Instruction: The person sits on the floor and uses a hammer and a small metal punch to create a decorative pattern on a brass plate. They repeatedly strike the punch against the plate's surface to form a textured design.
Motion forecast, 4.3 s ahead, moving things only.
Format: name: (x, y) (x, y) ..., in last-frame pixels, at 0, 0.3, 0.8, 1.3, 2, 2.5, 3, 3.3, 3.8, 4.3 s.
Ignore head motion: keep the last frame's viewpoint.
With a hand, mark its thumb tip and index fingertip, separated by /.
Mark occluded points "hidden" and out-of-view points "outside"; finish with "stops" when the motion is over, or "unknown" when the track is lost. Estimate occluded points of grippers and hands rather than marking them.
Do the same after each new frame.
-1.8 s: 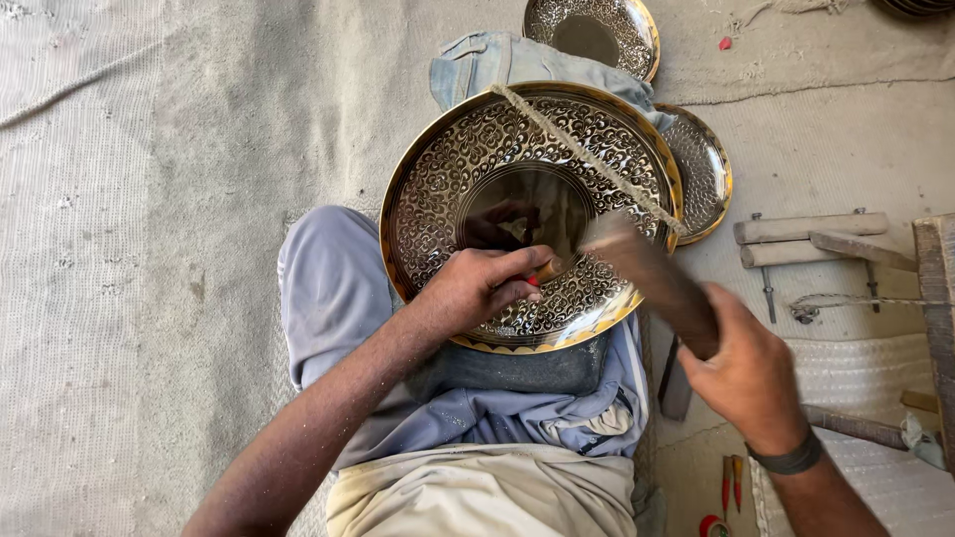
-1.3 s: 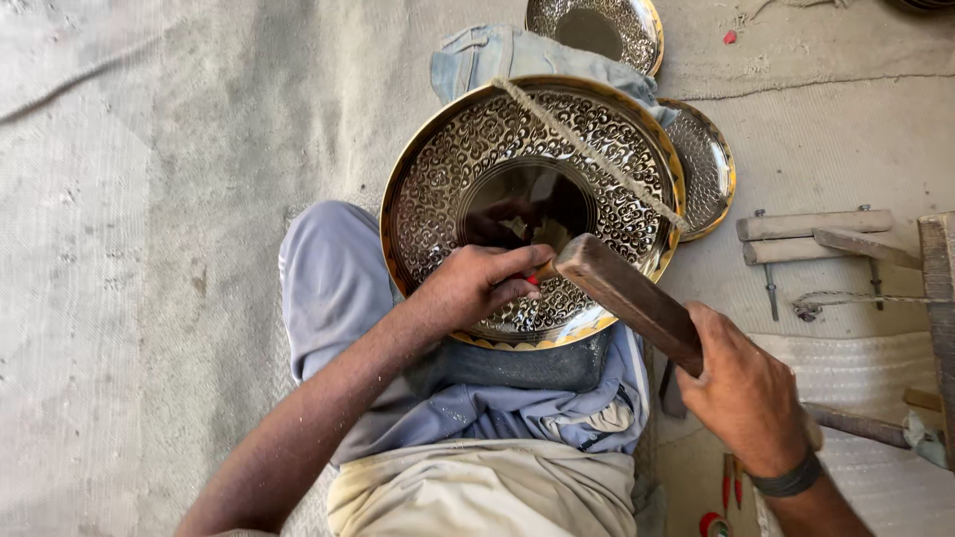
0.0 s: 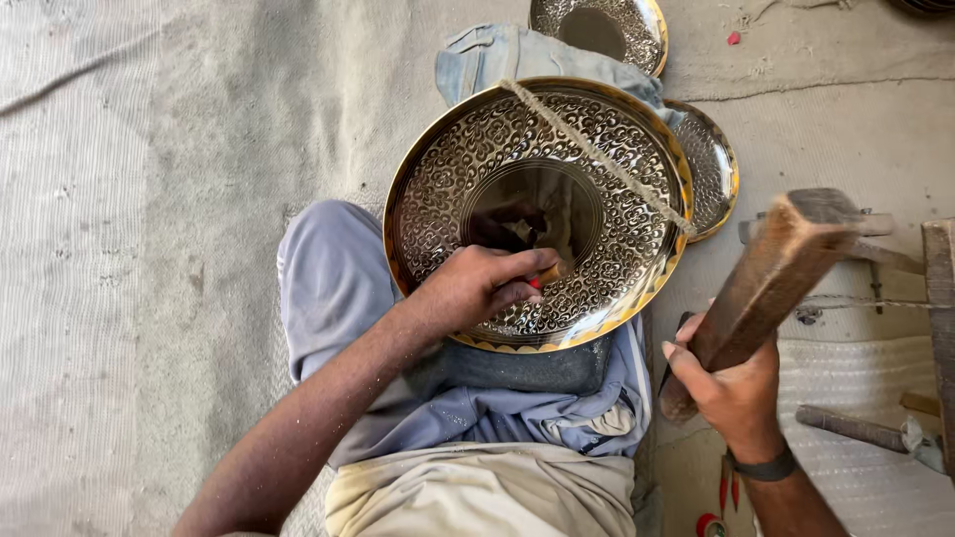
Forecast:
wooden bar mallet: (754, 298) (641, 303) (727, 300) (644, 308) (665, 318) (635, 325) (721, 313) (633, 328) (644, 311) (709, 316)
left hand: (540, 301)/(554, 256) (538, 301)/(556, 256) (536, 303)/(558, 259) (534, 304)/(557, 263) (529, 304)/(558, 267) (527, 308)/(559, 272) (529, 307)/(558, 271) (528, 308)/(556, 271) (524, 313)/(548, 272) (521, 313)/(550, 274)
right hand: (668, 349)/(695, 306) (671, 351)/(695, 298) (674, 348)/(697, 306) (667, 367)/(688, 316) (661, 360)/(686, 317) (660, 362)/(687, 324) (661, 366)/(692, 314) (651, 380)/(676, 328) (656, 362)/(675, 316) (653, 366)/(675, 322)

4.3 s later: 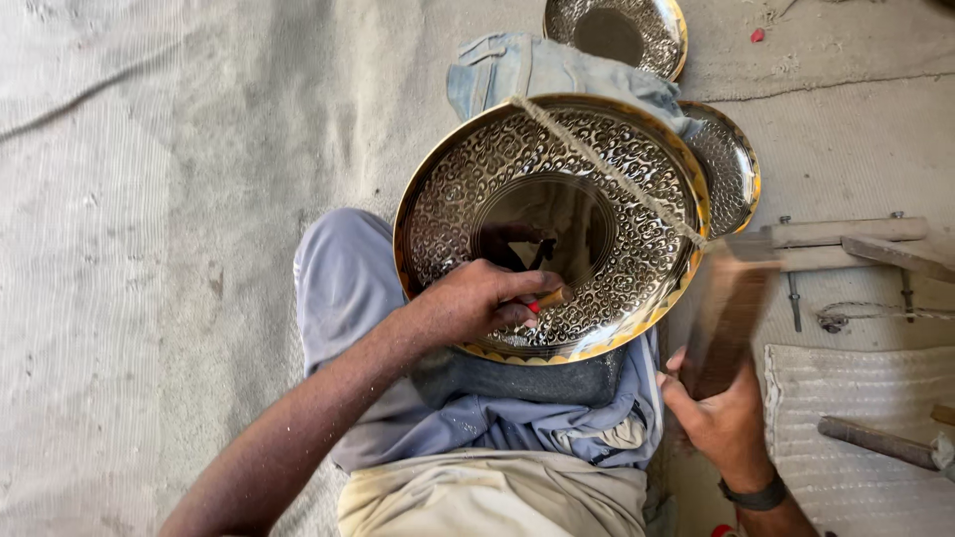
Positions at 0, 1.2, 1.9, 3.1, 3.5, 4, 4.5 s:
wooden bar mallet: (725, 328) (639, 340) (672, 345) (642, 332) (670, 324) (653, 337) (705, 346)
small punch with red band: (539, 304) (540, 308) (536, 307) (537, 310) (537, 307) (537, 309) (566, 290)
left hand: (529, 322)/(560, 284) (531, 323)/(561, 289) (529, 313)/(554, 281) (528, 323)/(550, 281) (529, 325)/(553, 282) (525, 318)/(553, 280) (566, 311)/(589, 268)
right hand: (666, 378)/(688, 334) (669, 386)/(697, 341) (668, 393)/(692, 351) (662, 378)/(681, 331) (668, 382)/(688, 321) (669, 394)/(689, 331) (663, 401)/(702, 357)

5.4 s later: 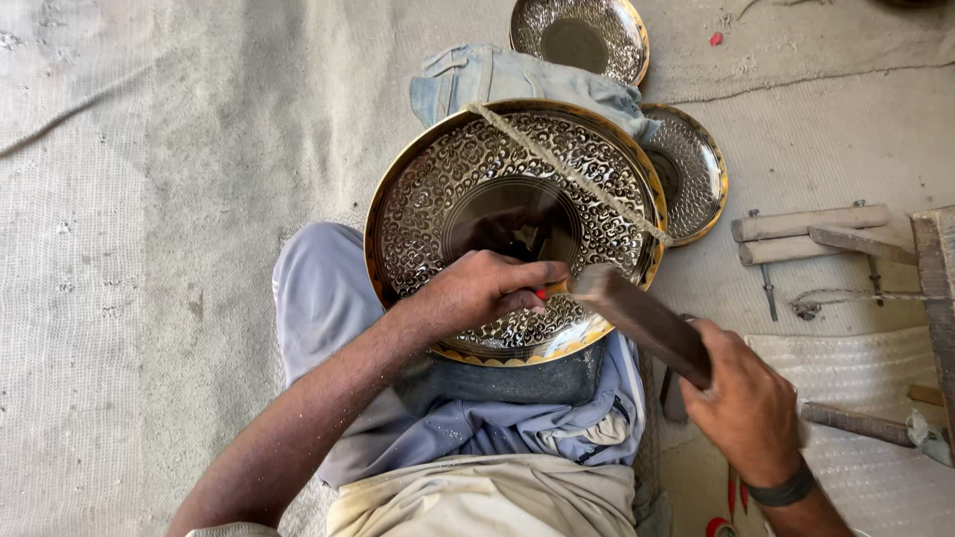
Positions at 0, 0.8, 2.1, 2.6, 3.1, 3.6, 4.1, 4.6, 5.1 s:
wooden bar mallet: (649, 327) (638, 320) (630, 329) (754, 322) (628, 317) (645, 321) (624, 322) (620, 322) (690, 323)
small punch with red band: (546, 292) (542, 290) (537, 299) (536, 293) (533, 299) (532, 297) (528, 299) stops
left hand: (540, 309)/(567, 269) (542, 306)/(561, 261) (534, 313)/(559, 275) (530, 316)/(550, 274) (528, 313)/(552, 276) (525, 317)/(551, 280) (524, 313)/(546, 273) (521, 320)/(548, 282) (515, 318)/(548, 284)
right hand: (678, 373)/(701, 319) (677, 374)/(696, 314) (663, 378)/(692, 323) (662, 364)/(690, 324) (654, 365)/(675, 315) (663, 364)/(697, 319) (662, 370)/(677, 319) (648, 362)/(676, 318) (649, 367)/(677, 316)

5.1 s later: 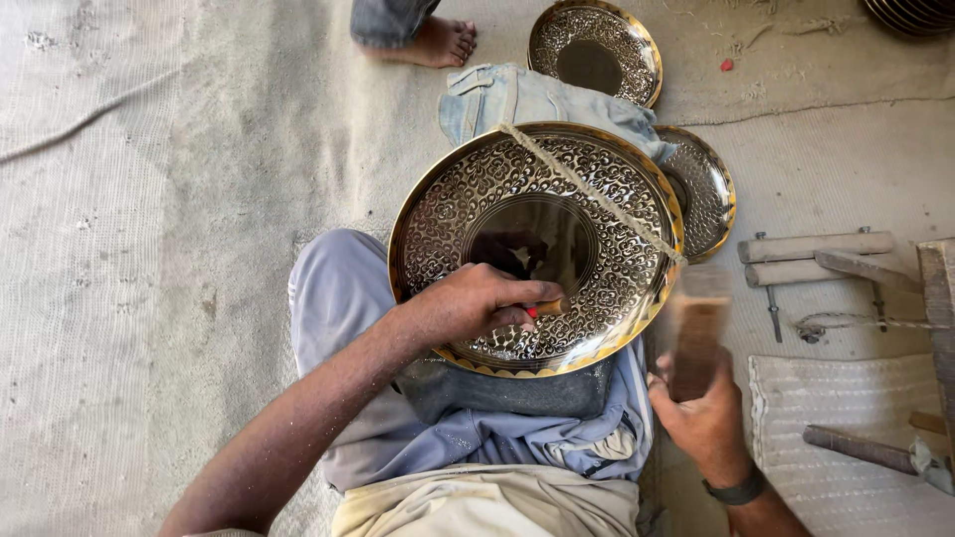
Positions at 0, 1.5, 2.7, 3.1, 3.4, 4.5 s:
wooden bar mallet: (697, 337) (677, 324) (562, 313) (570, 283) (570, 282) (584, 272)
small punch with red band: (537, 310) (527, 309) (480, 302) (481, 298) (480, 294) (470, 292)
left hand: (525, 324)/(559, 292) (519, 328)/(546, 289) (480, 316)/(474, 286) (487, 313)/(482, 281) (487, 311)/(483, 278) (479, 308)/(468, 282)
right hand: (654, 380)/(685, 330) (652, 381)/(677, 323) (594, 361)/(598, 285) (628, 333)/(622, 263) (628, 337)/(628, 265) (627, 332)/(620, 257)

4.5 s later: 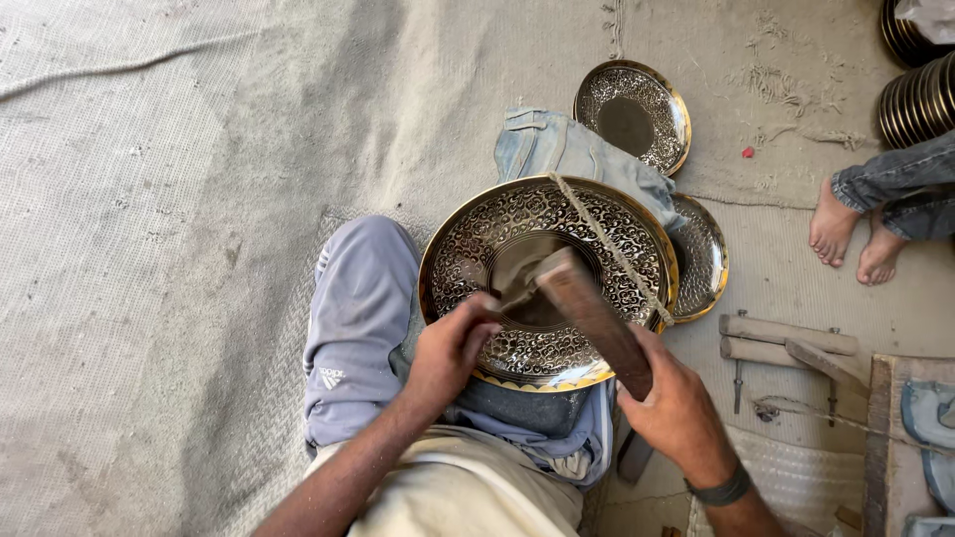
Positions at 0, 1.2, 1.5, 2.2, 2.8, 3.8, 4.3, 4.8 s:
wooden bar mallet: (597, 324) (583, 329) (571, 313) (617, 307) (609, 313) (637, 348) (642, 328) (680, 334)
small punch with red band: (491, 315) (477, 322) (478, 321) (474, 320) (507, 322) (507, 327) (529, 329) (538, 333)
left hand: (496, 331)/(491, 306) (488, 341)/(478, 314) (489, 341)/(480, 314) (493, 333)/(479, 313) (516, 336)/(509, 309) (515, 340)/(510, 308) (529, 345)/(534, 314) (537, 348)/(547, 313)
right hand: (621, 385)/(633, 319) (614, 363)/(606, 292) (622, 361)/(601, 295) (626, 372)/(647, 306) (648, 375)/(632, 298) (669, 363)/(645, 307) (649, 383)/(677, 326) (645, 389)/(673, 344)

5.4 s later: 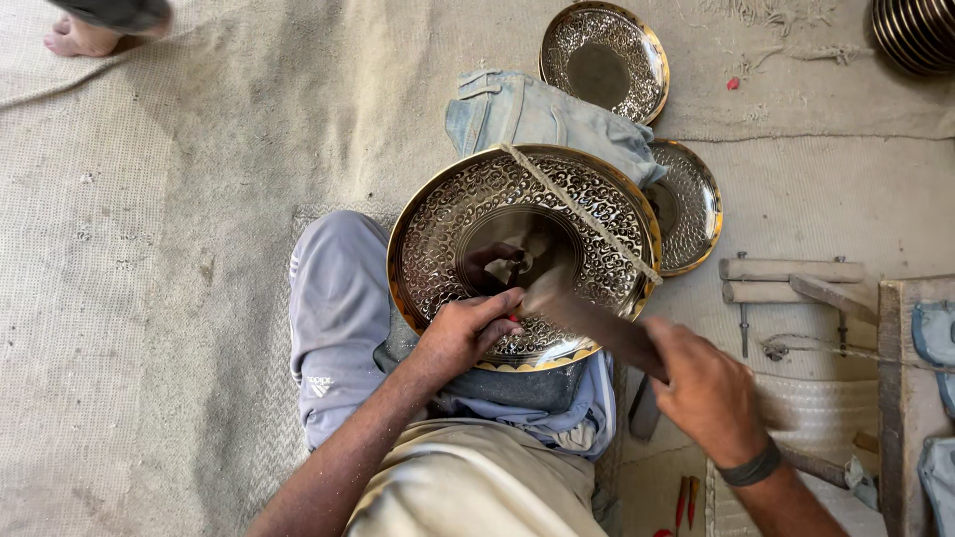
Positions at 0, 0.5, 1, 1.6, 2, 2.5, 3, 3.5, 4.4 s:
wooden bar mallet: (619, 337) (663, 320) (622, 348) (693, 353) (638, 356) (660, 368) (605, 365) (610, 385) (603, 388)
small punch with red band: (515, 315) (514, 312) (516, 320) (532, 325) (528, 325) (529, 329) (527, 327) (530, 333) (531, 339)
left hand: (517, 329)/(526, 293) (516, 330)/(526, 293) (516, 328)/(525, 296) (521, 340)/(545, 303) (520, 341)/(545, 305) (522, 342)/(547, 308) (518, 342)/(545, 308) (525, 351)/(555, 322) (523, 355)/(552, 327)
right hand: (648, 370)/(667, 312) (656, 378)/(673, 311) (654, 377)/(673, 323) (632, 397)/(650, 366) (634, 401)/(664, 362) (632, 406)/(662, 359) (627, 418)/(650, 371) (600, 433)/(627, 398) (615, 427)/(645, 396)

